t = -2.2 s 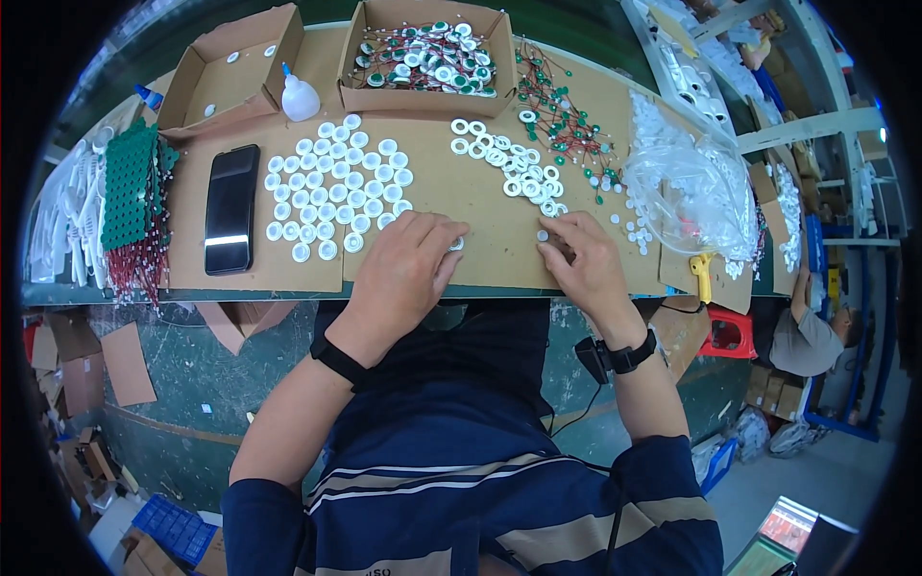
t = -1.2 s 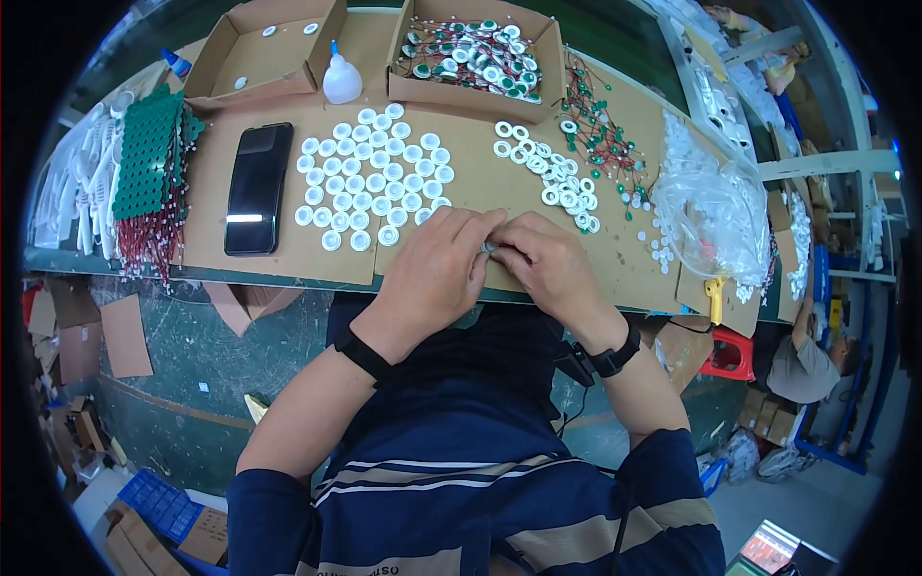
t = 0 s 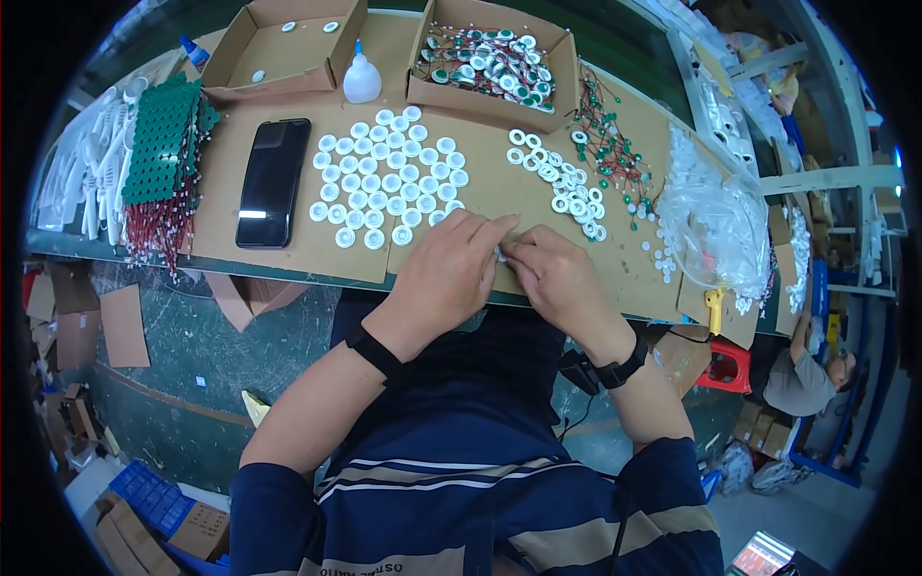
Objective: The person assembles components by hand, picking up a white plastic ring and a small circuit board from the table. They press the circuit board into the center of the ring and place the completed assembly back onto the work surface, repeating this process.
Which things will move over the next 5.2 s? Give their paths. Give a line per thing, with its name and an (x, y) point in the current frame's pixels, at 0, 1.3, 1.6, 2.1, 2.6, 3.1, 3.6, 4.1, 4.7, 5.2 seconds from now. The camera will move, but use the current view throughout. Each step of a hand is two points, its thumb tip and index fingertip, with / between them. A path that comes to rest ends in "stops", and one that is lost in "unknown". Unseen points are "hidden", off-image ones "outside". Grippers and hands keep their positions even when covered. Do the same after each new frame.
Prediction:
white plastic ring: hidden hidden (549, 211) (522, 259) (493, 260) stops
small white disc: hidden hidden hidden hidden (533, 264) (532, 265) (503, 255) stops
left hand: (489, 260)/(513, 221) (544, 221)/(548, 207) (535, 214)/(540, 206) (523, 264)/(529, 250) (489, 273)/(500, 248) (486, 269)/(500, 241) (484, 270)/(507, 231) stops
right hand: (510, 263)/(502, 248) (571, 255)/(572, 244) (564, 261)/(567, 251) (546, 260)/(549, 251) (534, 271)/(535, 257) (535, 274)/(533, 256) (509, 262)/(502, 246) (503, 266)/(505, 250) stops

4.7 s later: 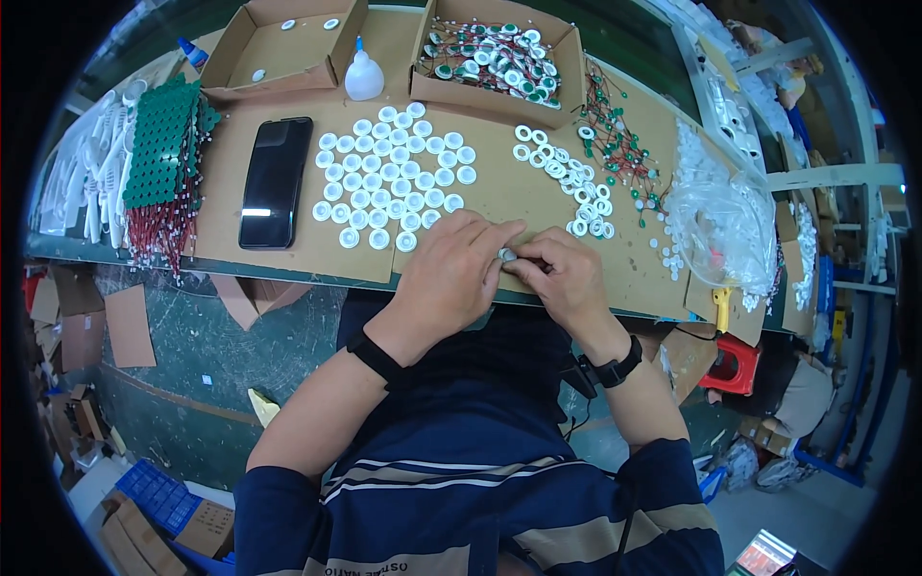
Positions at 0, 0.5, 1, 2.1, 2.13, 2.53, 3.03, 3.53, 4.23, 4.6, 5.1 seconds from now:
white plastic ring: (507, 255) (507, 257) (508, 256) (464, 214) (461, 210) hidden hidden hidden hidden hidden hidden
white plastic ring: hidden hidden hidden (568, 230) (568, 230) (568, 230) (565, 216) (531, 231) (506, 250) stops
right hand: (509, 266)/(515, 250) (515, 266)/(517, 250) (518, 262)/(520, 251) (635, 210)/(639, 204) (634, 208)/(638, 203) (625, 211)/(632, 207) (624, 202)/(628, 196) (619, 206)/(623, 202) (588, 245)/(594, 239) (564, 267)/(567, 255) (555, 267)/(556, 251)

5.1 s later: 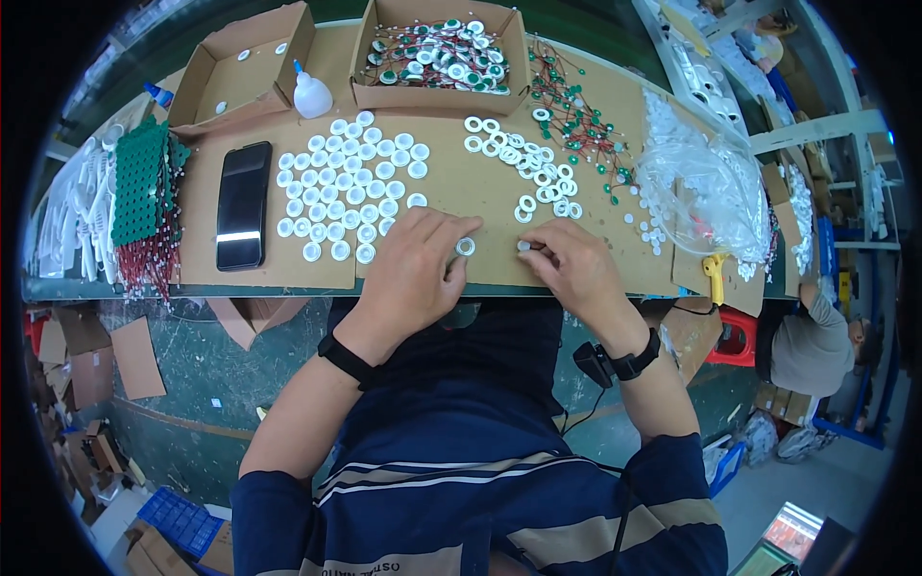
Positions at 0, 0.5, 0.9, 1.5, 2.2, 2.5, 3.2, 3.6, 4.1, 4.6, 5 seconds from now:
small white disc: (523, 245) (470, 245) (467, 246) (466, 247) (462, 247) hidden hidden hidden hidden hidden hidden
white plastic ring: (523, 215) (523, 215) (523, 215) (523, 215) (523, 215) (523, 215) hidden hidden (521, 227) (503, 232) (480, 246)
white plastic ring: hidden hidden hidden hidden hidden hidden (537, 203) (533, 216) (520, 212) (507, 208) (507, 208)
left hand: (451, 260)/(473, 224) (452, 256)/(473, 214) (452, 256)/(473, 213) (452, 256)/(473, 213) (458, 258)/(476, 225) (435, 243)/(445, 233) (515, 233)/(520, 219) (514, 231)/(515, 221) (510, 233)/(510, 224) (500, 242)/(500, 226) (478, 259)/(483, 237)
right hand: (525, 254)/(524, 237) (475, 254)/(472, 238) (477, 256)/(471, 240) (477, 254)/(471, 240) (494, 240)/(491, 224) (612, 193)/(613, 185) (573, 242)/(573, 232) (557, 252)/(557, 236) (537, 240)/(529, 219) (531, 232)/(524, 213) (522, 248)/(516, 226)

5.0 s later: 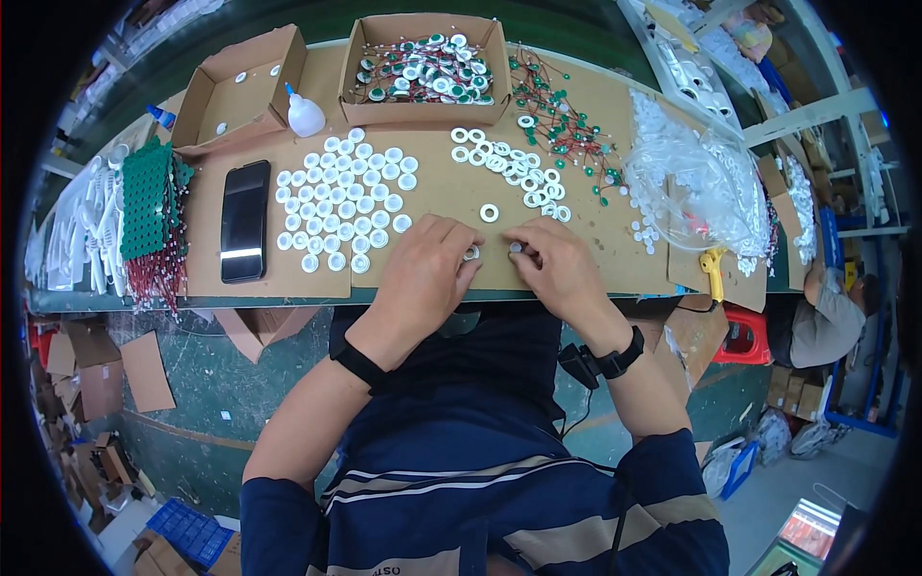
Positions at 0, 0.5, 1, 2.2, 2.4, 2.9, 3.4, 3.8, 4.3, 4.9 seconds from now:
small white disc: (514, 248) (513, 250) (478, 251) (465, 253) hidden hidden hidden hidden hidden hidden
white plastic ring: (490, 213) (490, 213) (490, 213) (490, 213) (490, 213) (490, 213) (485, 224) (482, 233) (478, 243) (474, 246)
small white disc: hidden hidden hidden hidden hidden hidden hidden (551, 251) (515, 245) (482, 245)
left hand: (470, 267)/(473, 244) (464, 270)/(473, 238) (462, 268)/(475, 229) (464, 265)/(476, 236) (456, 261)/(466, 245) (449, 232)/(457, 212) (477, 235)/(488, 220) (483, 246)/(492, 233) (476, 258)/(493, 217) (467, 255)/(491, 213)
right hand: (514, 254)/(507, 233) (519, 256)/(514, 236) (487, 255)/(480, 239) (497, 247)/(490, 235) (573, 225)/(571, 214) (630, 233)/(629, 222) (548, 262)/(547, 248) (552, 259)/(551, 241) (519, 254)/(515, 238) (489, 251)/(483, 236)

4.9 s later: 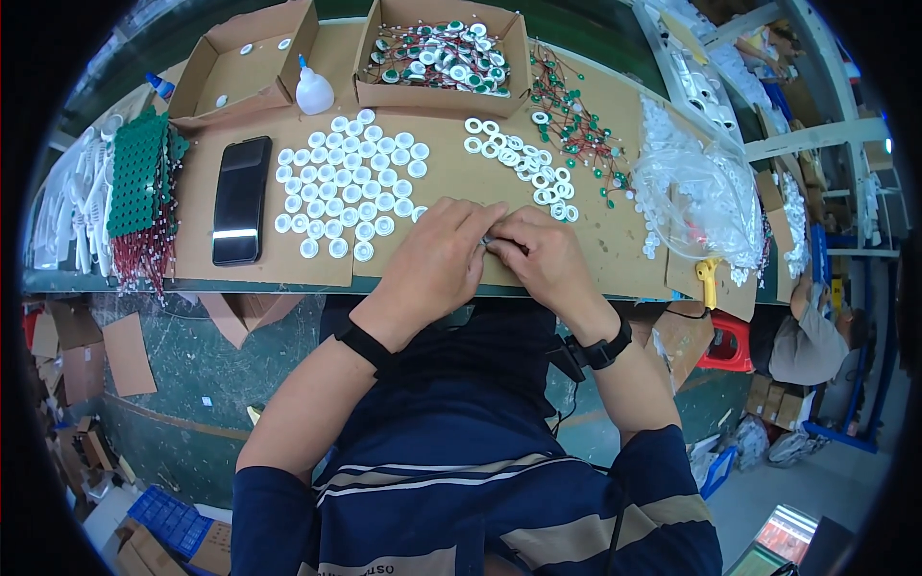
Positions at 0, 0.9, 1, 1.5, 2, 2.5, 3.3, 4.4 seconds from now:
small white disc: hidden hidden hidden hidden hidden hidden (545, 249) (489, 236)
left hand: (473, 248)/(501, 207) (472, 246)/(497, 209) (472, 246)/(497, 210) (475, 248)/(500, 217) (428, 214)/(436, 202) (506, 215)/(519, 195) (491, 235)/(504, 216) (469, 249)/(494, 208)
right hand: (495, 245)/(490, 230) (495, 250)/(491, 235) (496, 248)/(491, 234) (499, 248)/(497, 232) (639, 252)/(644, 243) (594, 237)/(595, 227) (542, 258)/(545, 242) (489, 246)/(489, 227)

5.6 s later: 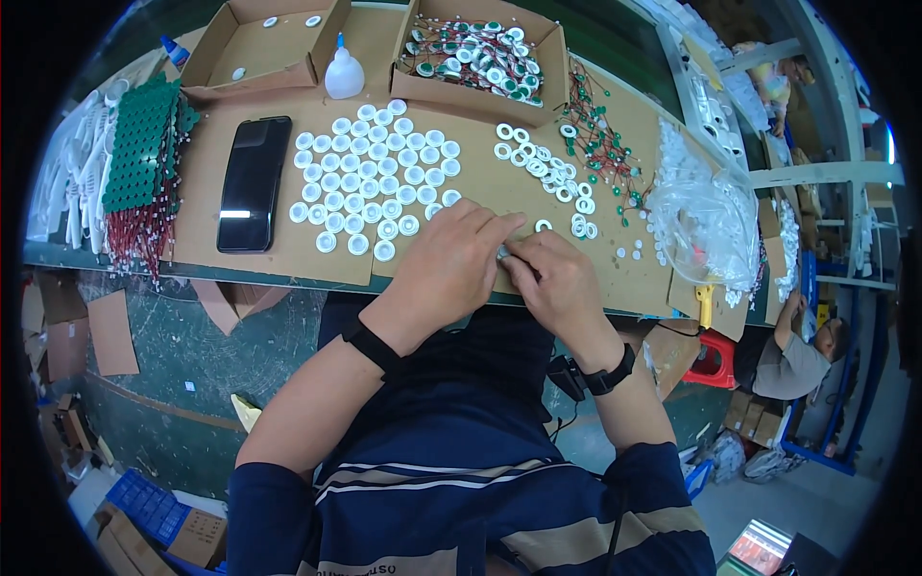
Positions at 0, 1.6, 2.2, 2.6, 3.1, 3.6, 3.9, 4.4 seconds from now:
white plastic ring: (543, 226) hidden (514, 240) (511, 245) (511, 244) (511, 249) stops
small white disc: hidden hidden (559, 268) (556, 267) (530, 248) (511, 248) stops
left hand: (486, 254)/(518, 217) (528, 243)/(541, 234) (500, 244)/(514, 232) (496, 257)/(517, 232) (494, 255)/(524, 220) stops
right hand: (508, 260)/(509, 247) (558, 273)/(560, 262) (560, 276)/(561, 259) (559, 275)/(557, 258) (535, 258)/(535, 242) (512, 254)/(517, 243) (514, 254)/(518, 245) (519, 258)/(519, 244)

